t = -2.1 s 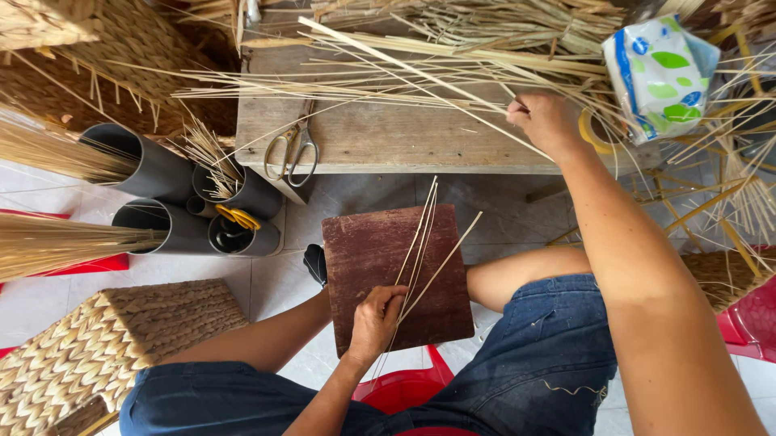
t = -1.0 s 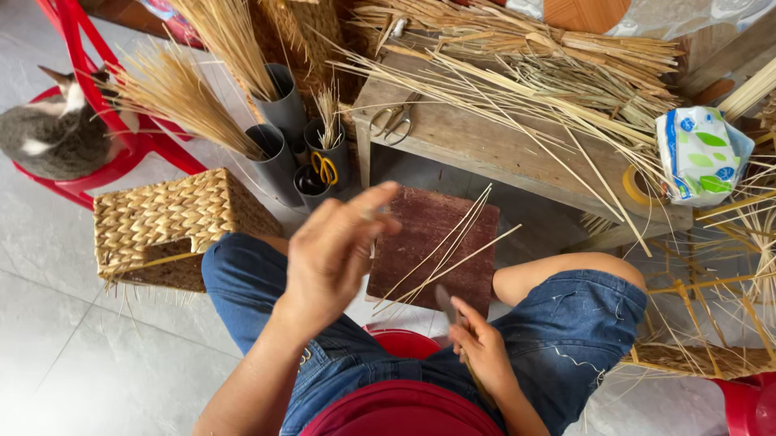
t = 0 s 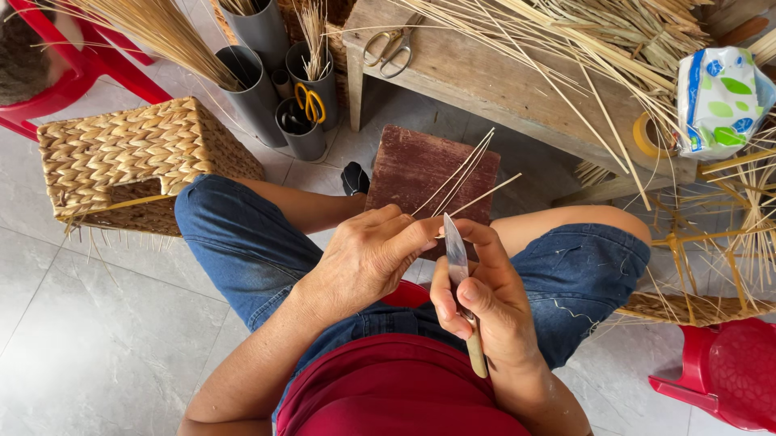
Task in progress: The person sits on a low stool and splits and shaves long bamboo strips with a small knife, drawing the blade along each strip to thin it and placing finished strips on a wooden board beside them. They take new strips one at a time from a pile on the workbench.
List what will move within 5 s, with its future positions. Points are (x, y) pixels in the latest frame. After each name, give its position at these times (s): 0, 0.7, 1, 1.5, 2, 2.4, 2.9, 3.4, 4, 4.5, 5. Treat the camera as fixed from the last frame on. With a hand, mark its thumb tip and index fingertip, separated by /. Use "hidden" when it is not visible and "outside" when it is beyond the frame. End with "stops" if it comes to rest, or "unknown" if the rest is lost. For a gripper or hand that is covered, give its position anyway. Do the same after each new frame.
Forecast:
long bamboo strip: (439, 230) (443, 236) (450, 240) (447, 241) (445, 241) (442, 246) (440, 253) (435, 248) (439, 246) (438, 245) (447, 246)
left hand: (424, 250)/(440, 222) (423, 257)/(447, 224) (429, 263)/(453, 230) (434, 262)/(448, 229) (421, 260)/(443, 227) (421, 265)/(442, 233) (421, 268)/(439, 240) (424, 262)/(431, 246) (429, 259)/(430, 248) (428, 256)/(427, 249) (428, 255)/(431, 245)
right hand: (472, 281)/(449, 224) (469, 275)/(454, 229) (484, 284)/(456, 230) (474, 284)/(455, 233) (467, 276)/(452, 241) (466, 271)/(454, 246) (463, 270)/(453, 250) (457, 263)/(444, 244) (463, 262)/(449, 240) (457, 262)/(442, 243) (459, 267)/(445, 248)

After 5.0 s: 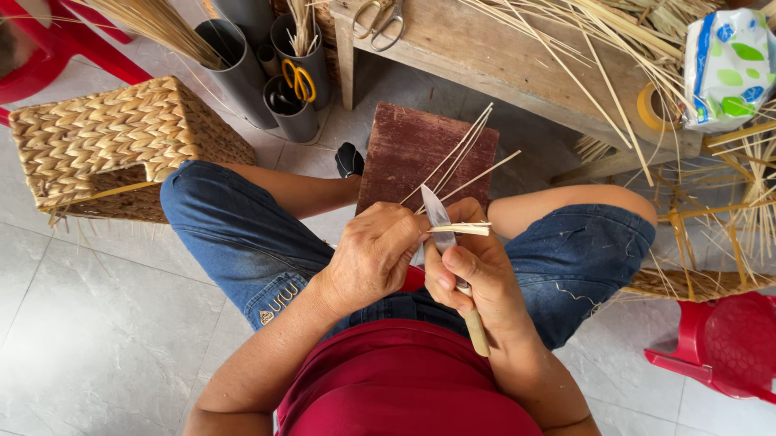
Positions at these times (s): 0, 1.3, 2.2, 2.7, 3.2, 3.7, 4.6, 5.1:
small knife with wooden handle: (455, 270) (492, 182) (520, 208) (475, 213) (485, 211) (482, 208) (449, 259) (512, 243)
long bamboo strip: (444, 229) (468, 212) (387, 242) (374, 220) (364, 257) (361, 257) (357, 232) (326, 240)
thin split bamboo strip: hidden hidden hidden (432, 216) (440, 217) (441, 207) (457, 216) (442, 244)
left hand: (425, 238)/(428, 227) (372, 312)/(386, 322) (374, 269)/(386, 276) (373, 247)/(381, 241) (372, 265)/(379, 265) (375, 268)/(375, 270) (344, 297)/(339, 295) (308, 311)/(303, 312)
right hand: (457, 250)/(442, 230) (483, 197)/(518, 168) (506, 193)/(497, 175) (453, 200)/(449, 203) (472, 188)/(473, 190) (489, 188)/(457, 181) (439, 247)/(437, 225) (505, 228)/(508, 210)

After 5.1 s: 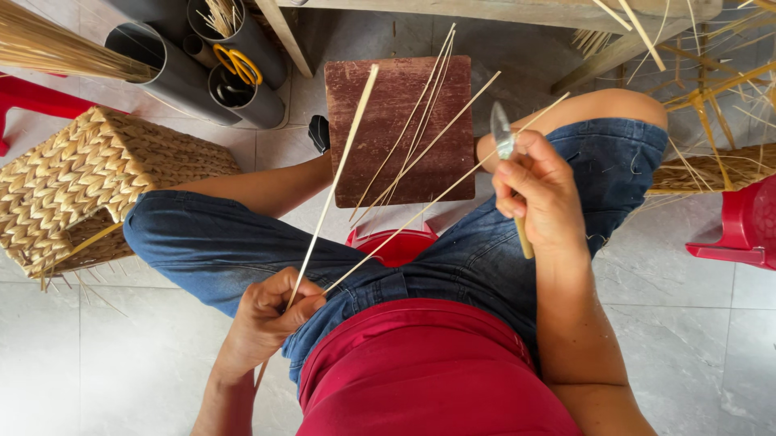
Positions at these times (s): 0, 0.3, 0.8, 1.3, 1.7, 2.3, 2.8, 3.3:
small knife with wooden handle: (512, 179) (564, 158) (493, 212) (512, 188) (635, 160) (434, 234) (469, 211) (483, 201)
long bamboo strip: (318, 226) (311, 243) (334, 197) (331, 217) (305, 218) (354, 179) (334, 189) (326, 198)
thin split bamboo strip: (436, 200) (435, 216) (433, 156) (452, 192) (406, 164) (417, 151) (373, 233) (356, 228)
left hand: (321, 301)/(316, 303) (307, 312)/(303, 312) (346, 264)/(341, 264) (331, 290)/(326, 293) (319, 278)/(316, 278) (363, 218)/(372, 219) (325, 212)/(348, 236) (356, 230)/(362, 235)
right hand: (500, 164)/(499, 143) (573, 138)/(576, 121) (500, 188)/(487, 164) (511, 173)/(505, 151) (633, 135)/(636, 108) (414, 226)/(395, 208) (434, 236)/(408, 223) (465, 216)/(430, 175)

